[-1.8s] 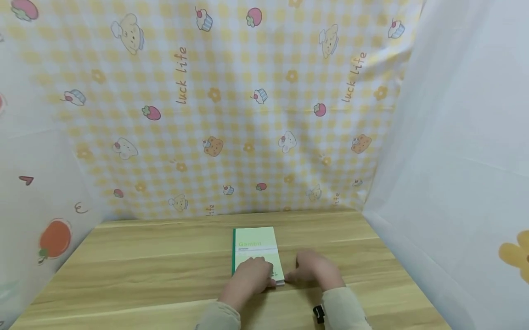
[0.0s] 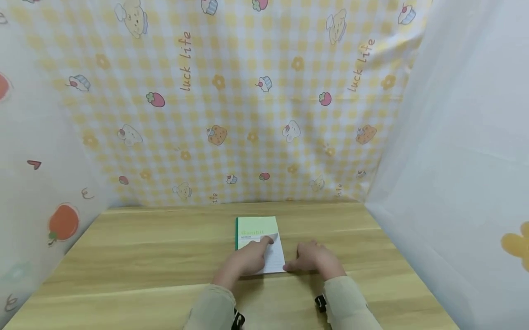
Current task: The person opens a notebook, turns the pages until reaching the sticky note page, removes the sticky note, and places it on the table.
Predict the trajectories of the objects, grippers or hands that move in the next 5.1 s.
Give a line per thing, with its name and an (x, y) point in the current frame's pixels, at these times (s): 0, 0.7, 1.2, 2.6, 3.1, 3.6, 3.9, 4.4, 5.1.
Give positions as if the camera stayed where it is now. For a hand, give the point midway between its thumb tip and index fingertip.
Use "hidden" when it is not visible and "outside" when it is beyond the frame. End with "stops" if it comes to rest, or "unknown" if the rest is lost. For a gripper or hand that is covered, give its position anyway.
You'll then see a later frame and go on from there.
green notebook: (259, 243) (251, 242) (239, 253) stops
left hand: (264, 252) (221, 233) (243, 269) (239, 254) (235, 258) (239, 273) stops

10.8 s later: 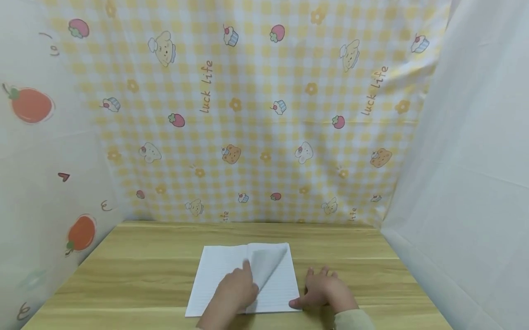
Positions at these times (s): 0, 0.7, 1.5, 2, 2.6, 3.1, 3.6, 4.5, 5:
left hand: (247, 277) (244, 277) (251, 300) (249, 301) (250, 302) (254, 301) (248, 286) (234, 298) unknown

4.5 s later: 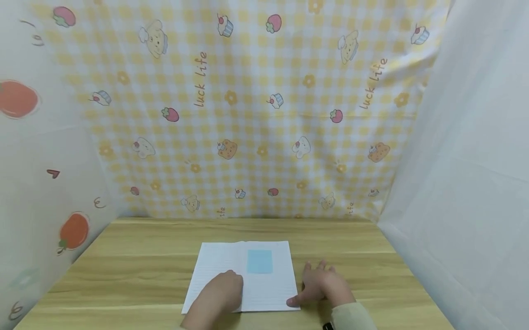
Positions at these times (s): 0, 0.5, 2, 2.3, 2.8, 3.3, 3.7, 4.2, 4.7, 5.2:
right hand: (296, 286) (295, 285) (296, 287) (296, 286) (296, 285) (296, 286) (295, 281) (259, 271) (249, 269) (258, 269)

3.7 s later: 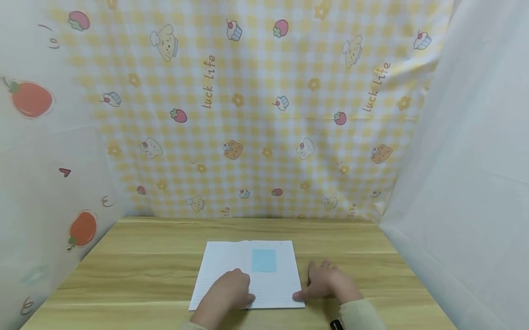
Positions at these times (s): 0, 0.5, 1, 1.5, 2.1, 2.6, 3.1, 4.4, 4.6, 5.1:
light blue sticky note: (264, 260) (264, 260) (259, 255) (259, 257) (260, 256) (265, 246) (310, 229) (322, 255) (321, 261) (321, 261)
right hand: (299, 280) (264, 269) (254, 267) (263, 268) (264, 269) (266, 252) (308, 237) (302, 268) (311, 266) (301, 277)

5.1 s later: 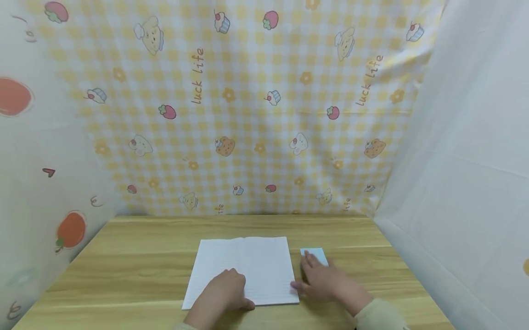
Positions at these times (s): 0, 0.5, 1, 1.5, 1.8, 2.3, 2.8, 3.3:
green notebook: (242, 270) (242, 270) (242, 270) (243, 270) (242, 270) (244, 269) (257, 270) hidden
left hand: (241, 305) (236, 288) (191, 273) (188, 266) (189, 265) (192, 256) (233, 239) unknown
right hand: (295, 274) (277, 298) (279, 295) (279, 296) (279, 295) (279, 296) (282, 289) unknown

